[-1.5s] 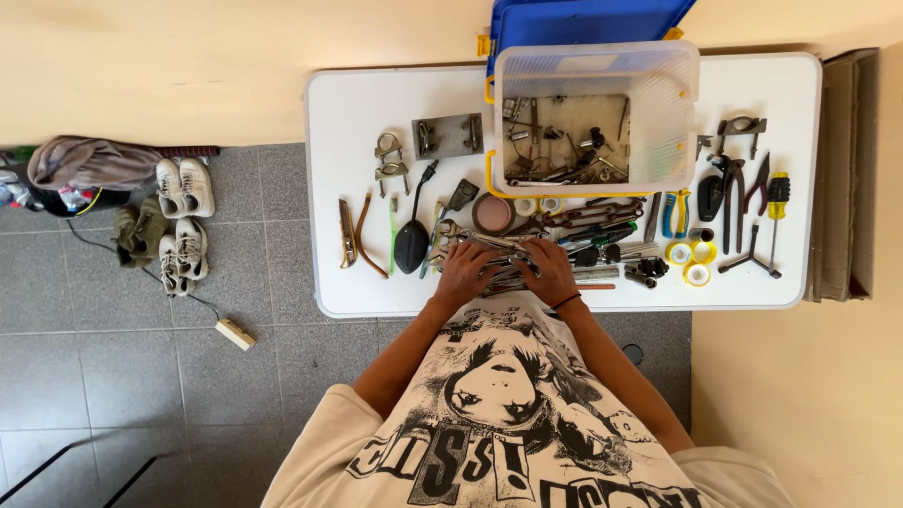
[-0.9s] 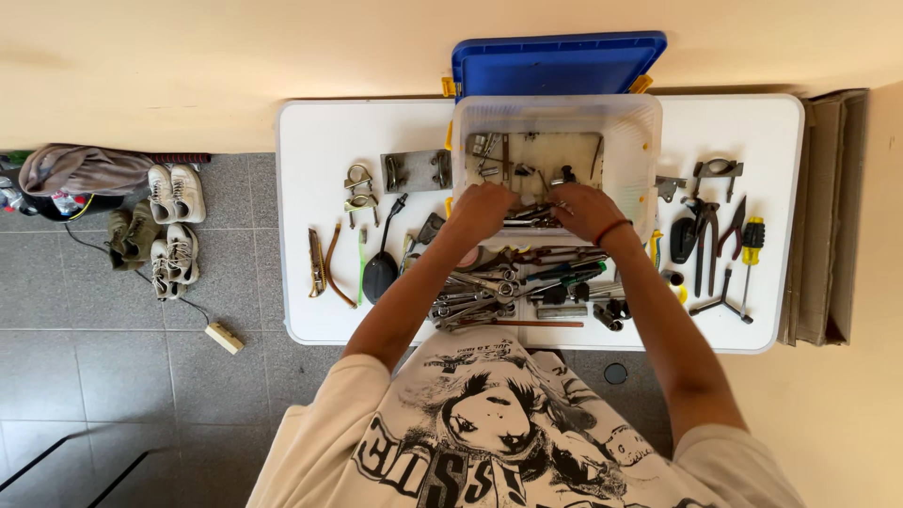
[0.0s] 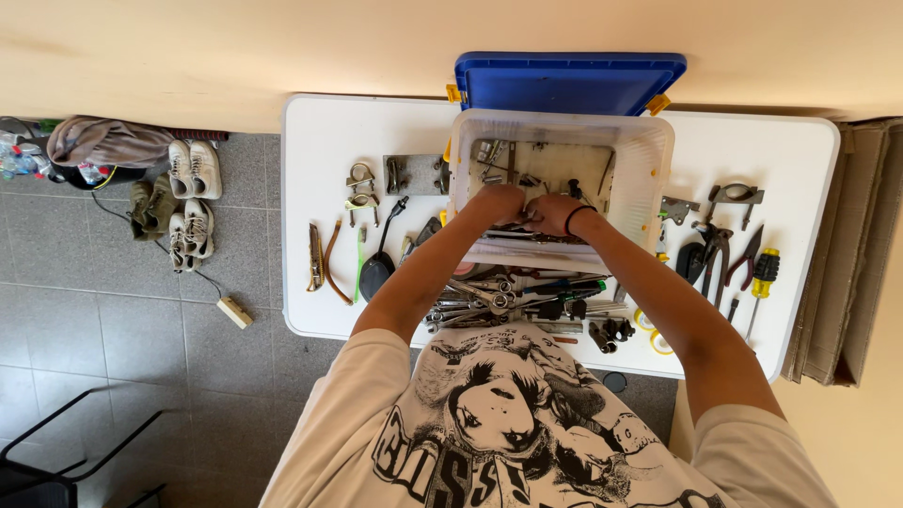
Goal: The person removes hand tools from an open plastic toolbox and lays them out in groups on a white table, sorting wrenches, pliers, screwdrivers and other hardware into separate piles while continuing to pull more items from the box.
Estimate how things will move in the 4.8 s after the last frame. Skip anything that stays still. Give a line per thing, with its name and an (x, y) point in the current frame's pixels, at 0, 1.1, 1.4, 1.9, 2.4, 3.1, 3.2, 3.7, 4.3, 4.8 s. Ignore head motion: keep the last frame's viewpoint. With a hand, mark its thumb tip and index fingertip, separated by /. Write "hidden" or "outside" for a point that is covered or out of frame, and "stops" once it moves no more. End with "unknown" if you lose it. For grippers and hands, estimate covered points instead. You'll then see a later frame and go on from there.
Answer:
dark metal tube wrench: hidden (513, 331) (531, 349) (626, 363) (665, 347) (699, 354) (699, 353) (705, 345) stops
left hand: (519, 224)/(511, 214) (483, 367)/(489, 351) (505, 386)/(512, 375) (619, 398)/(625, 389) (682, 394)/(683, 378) (712, 375)/(730, 371) (711, 383)/(730, 373) (717, 394)/(732, 377) (539, 234)/(543, 221) (513, 228)/(517, 217)
right hand: (527, 230)/(531, 216) (515, 381)/(520, 366) (540, 398)/(545, 385) (655, 413)/(661, 401) (706, 383)/(715, 366) (750, 373)/(753, 372) (750, 371)/(754, 371) (737, 358)/(746, 353) (583, 239)/(586, 227) (545, 222)/(545, 224)

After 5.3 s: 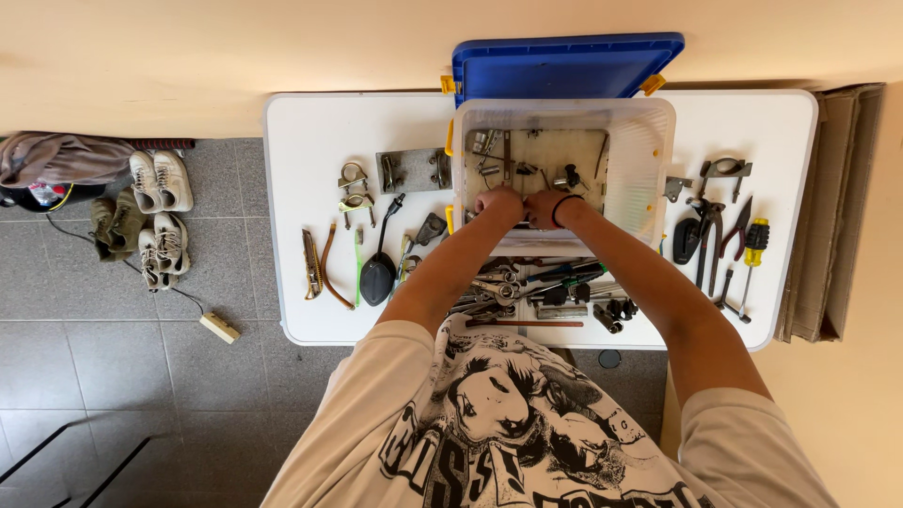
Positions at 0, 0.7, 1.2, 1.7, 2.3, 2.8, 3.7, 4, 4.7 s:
shiny silver wrench: (522, 223) (520, 232) (481, 328) (443, 316) (431, 306) hidden hidden hidden hidden
small metal sockets: hidden hidden hidden hidden hidden hidden (476, 153) (477, 153) (515, 162)
left hand: (517, 219)/(506, 209) (493, 241)/(492, 229) (461, 332)/(458, 322) (423, 323)/(421, 315) (406, 325)/(404, 308) (429, 331)/(428, 318) (504, 184)/(488, 152) (487, 155)/(484, 153) (514, 170)/(505, 151)
right hand: (533, 221)/(532, 222) (537, 248)/(543, 235) (508, 334)/(506, 321) (472, 324)/(468, 316) (458, 315)/(462, 299) (459, 336)/(459, 318) (510, 197)/(509, 177) (511, 186)/(514, 174) (517, 177)/(518, 161)

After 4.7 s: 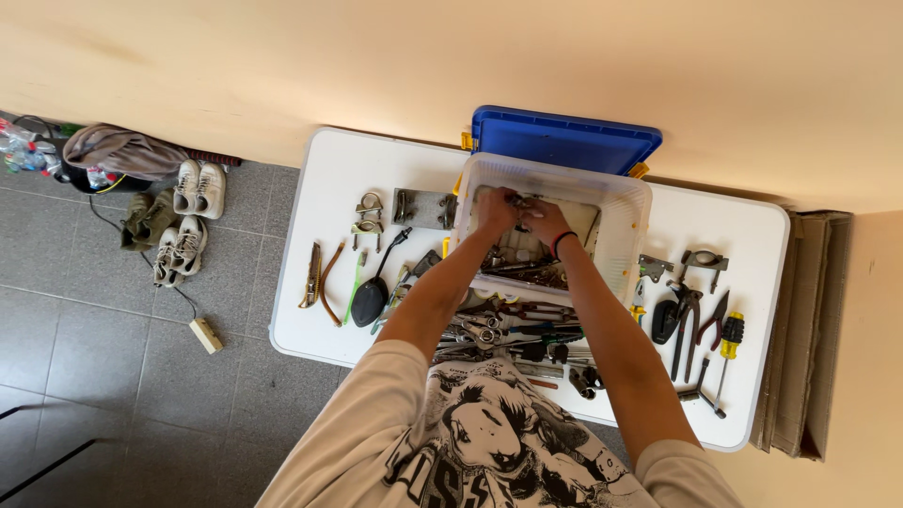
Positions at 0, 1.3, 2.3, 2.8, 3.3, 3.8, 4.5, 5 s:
small metal sockets: (519, 205) (569, 409) (622, 394) (598, 377) (598, 377) (598, 377) (598, 377) hidden
black knob metal fitting: (567, 236) (567, 236) (567, 236) (567, 236) (570, 229) (569, 232) (574, 220) (547, 287)
left hand: (517, 207)/(512, 190) (550, 419)/(570, 398) (607, 439)/(612, 409) (580, 356)/(579, 352) (553, 246)/(559, 232) (561, 244)/(549, 239) (557, 230)/(555, 219) (533, 323)/(531, 302)
right hand: (518, 213)/(522, 202) (565, 411)/(577, 404) (624, 408)/(639, 391) (642, 341)/(650, 331) (572, 239)/(578, 223) (570, 236)/(580, 224) (568, 228)/(576, 207) (546, 321)/(554, 296)

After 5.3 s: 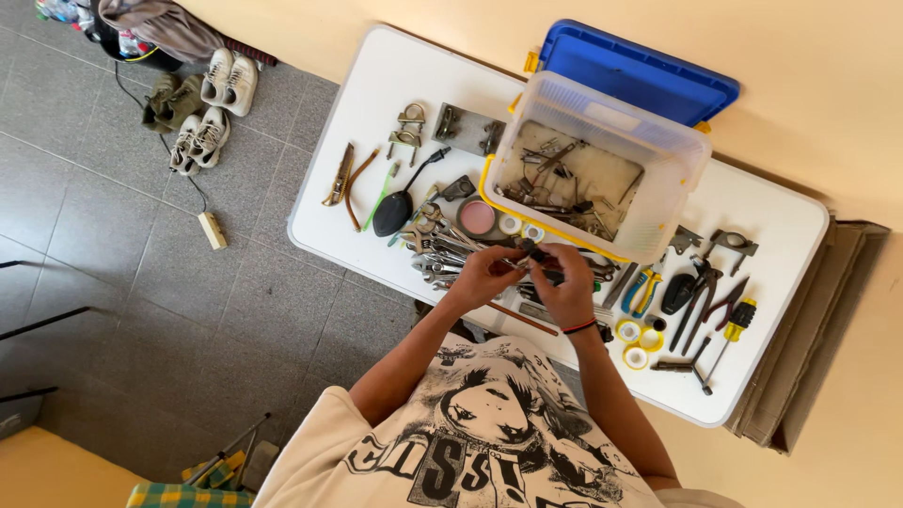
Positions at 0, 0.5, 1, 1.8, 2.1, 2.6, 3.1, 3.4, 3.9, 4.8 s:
black knob metal fitting: (529, 251) (452, 219) (390, 153) (377, 130) (383, 125) stops
tarnished metal wrench: hidden hidden hidden hidden hidden hidden hidden (568, 193) (592, 171) (496, 225)
left hand: (522, 272)/(523, 257) (438, 232)/(441, 223) (372, 156)/(375, 151) (364, 127)/(360, 123) (395, 142)/(394, 134) (553, 152)/(556, 145) (550, 192)/(552, 183) (547, 199)/(546, 186) (570, 184)/(568, 178) (475, 224)/(479, 212)
right hand: (532, 263)/(542, 245) (444, 223)/(452, 207) (370, 159)/(384, 139) (355, 155)/(371, 131) (395, 168)/(398, 148) (583, 164)/(588, 154) (594, 202)/(592, 200) (595, 202)/(589, 199) (615, 174)/(609, 171) (513, 248)/(520, 229)

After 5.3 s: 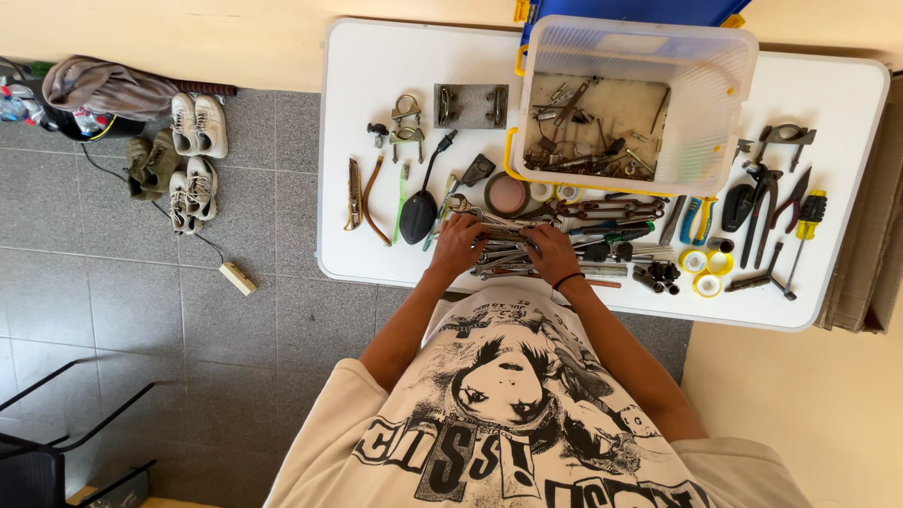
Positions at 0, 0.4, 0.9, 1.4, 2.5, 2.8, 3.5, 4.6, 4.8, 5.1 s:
small dark socket: hidden hidden hidden hidden (585, 104) (600, 111) (597, 284) (683, 289) (683, 285) (675, 277)
left hand: (483, 242)/(484, 231) (487, 245)/(487, 228) (512, 234)/(508, 218) (594, 134)/(600, 112) (587, 93)/(585, 84) (621, 101)/(621, 83) (612, 299)/(620, 278) (733, 341)/(729, 305) (738, 335)/(735, 302) (738, 312)/(734, 287)
right hand: (525, 248)/(524, 234) (527, 251)/(528, 232) (545, 232)/(547, 214) (623, 134)/(623, 125) (600, 101)/(598, 88) (625, 105)/(628, 88) (614, 290)/(626, 278) (725, 296)/(728, 286) (721, 296)/(726, 282) (759, 282)/(763, 265)

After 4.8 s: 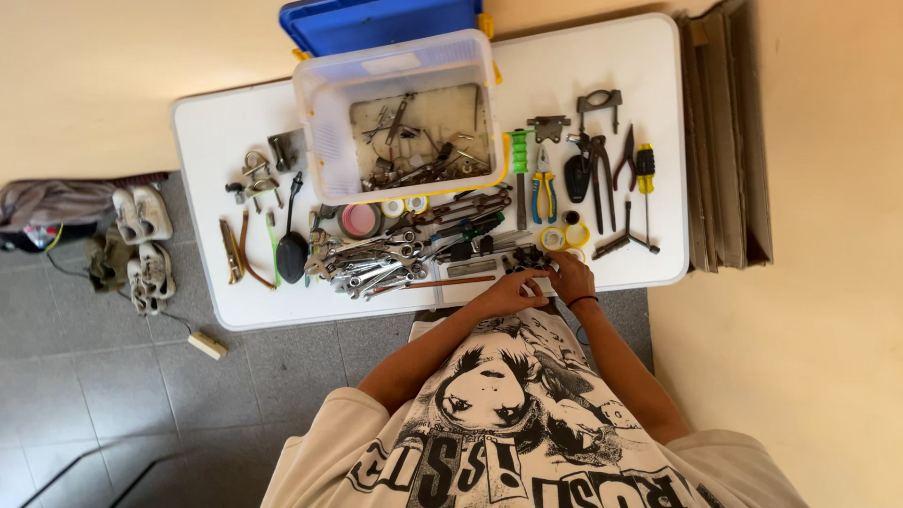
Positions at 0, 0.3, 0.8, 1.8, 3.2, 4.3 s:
dark-handled screwdriver: hidden hidden hidden (411, 158) (435, 267) (427, 236)
left hand: (547, 304)/(549, 273) (520, 285)/(522, 262) (379, 144)/(377, 141) (387, 170)/(394, 157) (409, 276)/(408, 266) (403, 242)/(405, 231)
right hand: (549, 269)/(549, 255) (550, 251)/(548, 235) (415, 154)/(412, 138) (425, 159)/(429, 155) (465, 271)/(462, 255) (454, 244)/(453, 234)

